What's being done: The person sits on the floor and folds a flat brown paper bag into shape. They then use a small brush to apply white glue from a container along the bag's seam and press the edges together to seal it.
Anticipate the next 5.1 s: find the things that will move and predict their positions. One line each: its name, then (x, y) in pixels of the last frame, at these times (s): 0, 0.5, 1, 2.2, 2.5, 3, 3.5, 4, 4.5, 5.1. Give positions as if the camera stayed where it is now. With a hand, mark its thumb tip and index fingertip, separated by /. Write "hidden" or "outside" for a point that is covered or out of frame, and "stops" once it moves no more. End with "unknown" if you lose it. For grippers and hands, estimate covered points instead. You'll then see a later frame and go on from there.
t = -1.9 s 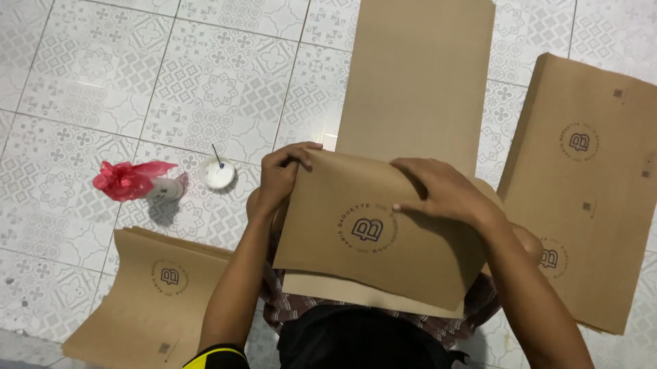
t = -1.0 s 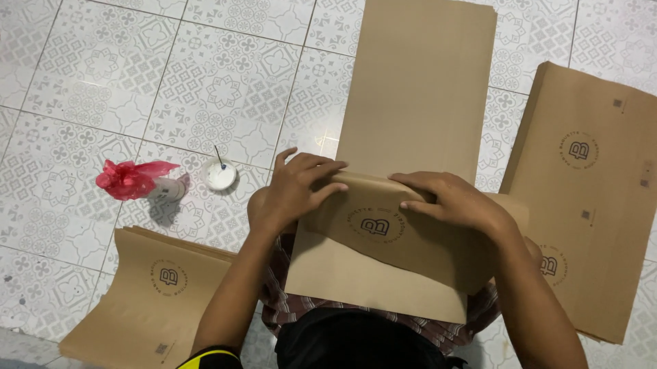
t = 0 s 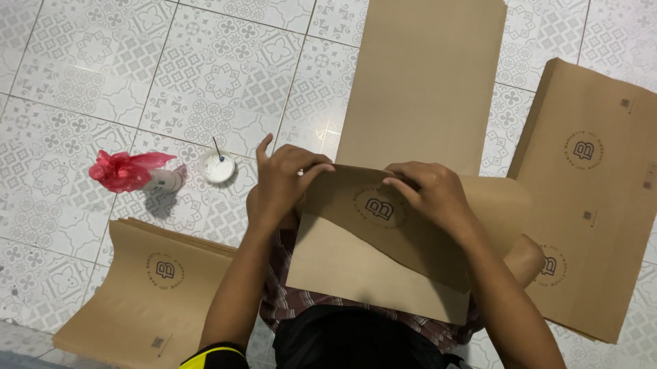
brown paper bag sheet with logo: (390, 236) (387, 236) (395, 237) (392, 228) (389, 222) (391, 208) (403, 126) (402, 133) stops
left hand: (332, 167)/(328, 161) (360, 171)/(360, 166) (368, 169)/(369, 165) (315, 149)/(310, 150) (306, 139)/(305, 138) (327, 106)/(327, 104) (355, 82)/(355, 65) (326, 152)/(318, 137) (332, 176)/(322, 156) (328, 175)/(316, 156)
right hand: (388, 180)/(385, 169) (372, 177)/(371, 166) (399, 174)/(398, 169) (516, 184)/(521, 183) (516, 174)/(519, 169) (491, 135)/(487, 128) (477, 98)/(485, 77) (453, 168)/(462, 149) (460, 191)/(477, 178) (452, 194)/(469, 182)

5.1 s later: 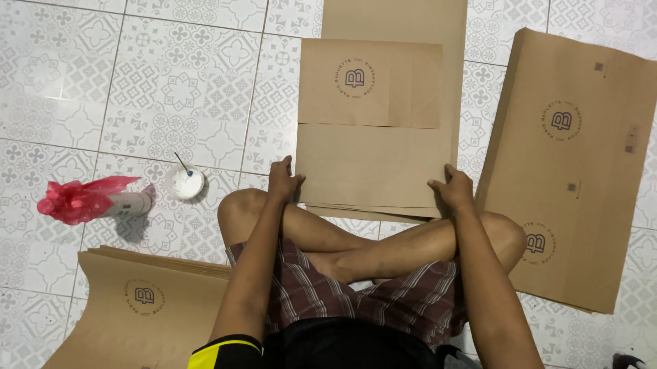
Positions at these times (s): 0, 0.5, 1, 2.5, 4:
left hand: (303, 176)/(289, 157) (305, 177)/(298, 160) (283, 163)/(285, 145) (305, 165)/(300, 170) (304, 173)/(305, 170)
right hand: (432, 181)/(448, 167) (431, 173)/(442, 166) (449, 181)/(435, 160) (441, 160)/(439, 172) (310, 161)/(317, 174)

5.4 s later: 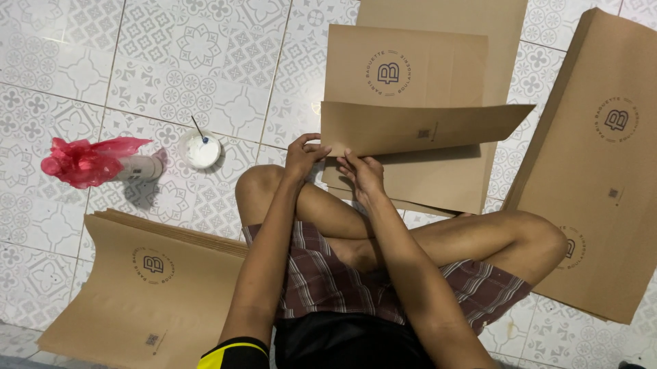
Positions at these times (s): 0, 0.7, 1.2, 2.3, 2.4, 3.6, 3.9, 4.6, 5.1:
left hand: (330, 148)/(322, 137) (331, 151)/(317, 132) (332, 150)/(319, 132) (333, 152)/(322, 132) (331, 149)/(320, 128) (332, 145)/(323, 128) (331, 140)/(321, 125) (337, 169)/(337, 165) (226, 175)/(201, 164)
right hand: (345, 149)/(349, 155) (346, 153)/(351, 157) (392, 150)/(393, 155) (482, 157)/(482, 159) (476, 166)/(478, 164) (488, 167)/(489, 164) (471, 153)/(481, 155) (483, 183)/(476, 178) (404, 136)/(408, 132)

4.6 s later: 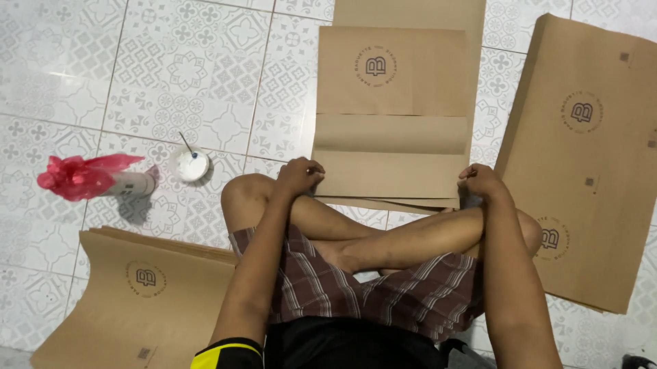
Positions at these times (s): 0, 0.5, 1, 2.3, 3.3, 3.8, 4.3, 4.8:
clear cup of white glue: (192, 165) (192, 165) (191, 162) (306, 192) (307, 179) (305, 178) (306, 176) (263, 137)
small blue-tipped glue brush: (188, 145) (188, 145) (188, 145) (324, 186) (340, 174) (328, 177) (349, 169) (360, 171)
left hand: (321, 175)/(322, 172) (214, 185)/(191, 176) (210, 166)/(160, 160) (314, 214)/(274, 182) (314, 203)/(272, 167) (313, 199)/(276, 166) (313, 198)/(275, 161) (267, 159)/(242, 111)
right hand: (465, 181)/(458, 177) (379, 138)/(383, 134) (251, 152)/(255, 146) (322, 191)/(322, 191) (343, 180)/(340, 183) (330, 180)/(332, 177) (357, 177)/(354, 177) (361, 182)/(360, 182)

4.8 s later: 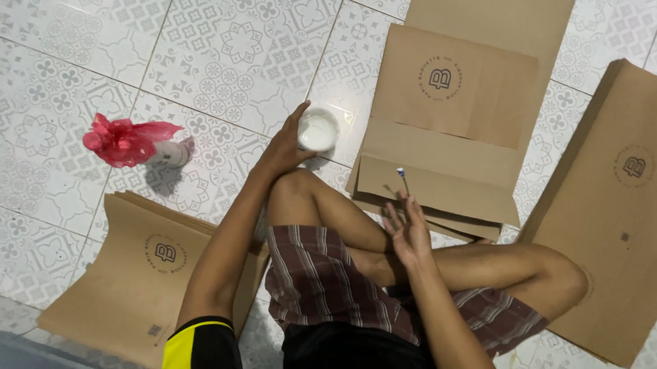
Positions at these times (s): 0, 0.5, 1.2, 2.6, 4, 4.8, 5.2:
small blue-tipped glue brush: (404, 182) (417, 183) (481, 172) (529, 123) (492, 129) (418, 142) (392, 150)
left hand: (320, 154)/(307, 100) (320, 147)/(305, 94) (395, 155)/(383, 125) (393, 149)/(381, 122) stops
right hand: (412, 196)/(407, 195) (431, 190)/(431, 189) (498, 180)/(495, 183) (543, 130)/(543, 133) (506, 133)/(507, 134) (434, 143)/(437, 143) (403, 149)/(405, 149)

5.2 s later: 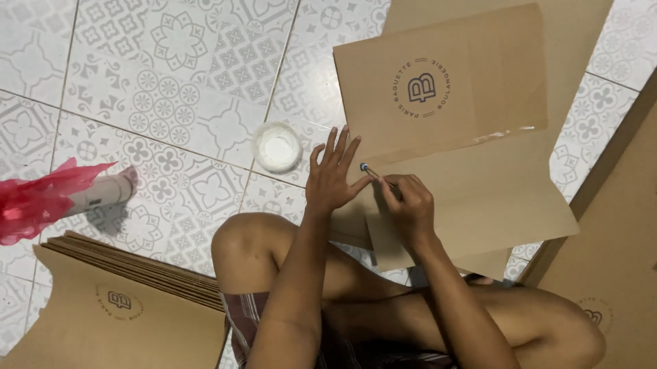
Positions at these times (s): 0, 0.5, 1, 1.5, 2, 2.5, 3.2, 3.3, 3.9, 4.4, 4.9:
small blue-tipped glue brush: (374, 173) (374, 171) (383, 168) (390, 168) (479, 154) (457, 152) (457, 151) (480, 147) (518, 138) (567, 131) (555, 131)
right hand: (383, 181)/(385, 182) (382, 179)/(383, 181) (393, 176)/(393, 178) (399, 173)/(400, 176) (494, 166)/(498, 165) (465, 162)/(466, 161) (465, 159)/(465, 162) (492, 156)/(493, 157) (531, 147)/(532, 147) (590, 141)/(585, 142) (569, 141)/(571, 143)

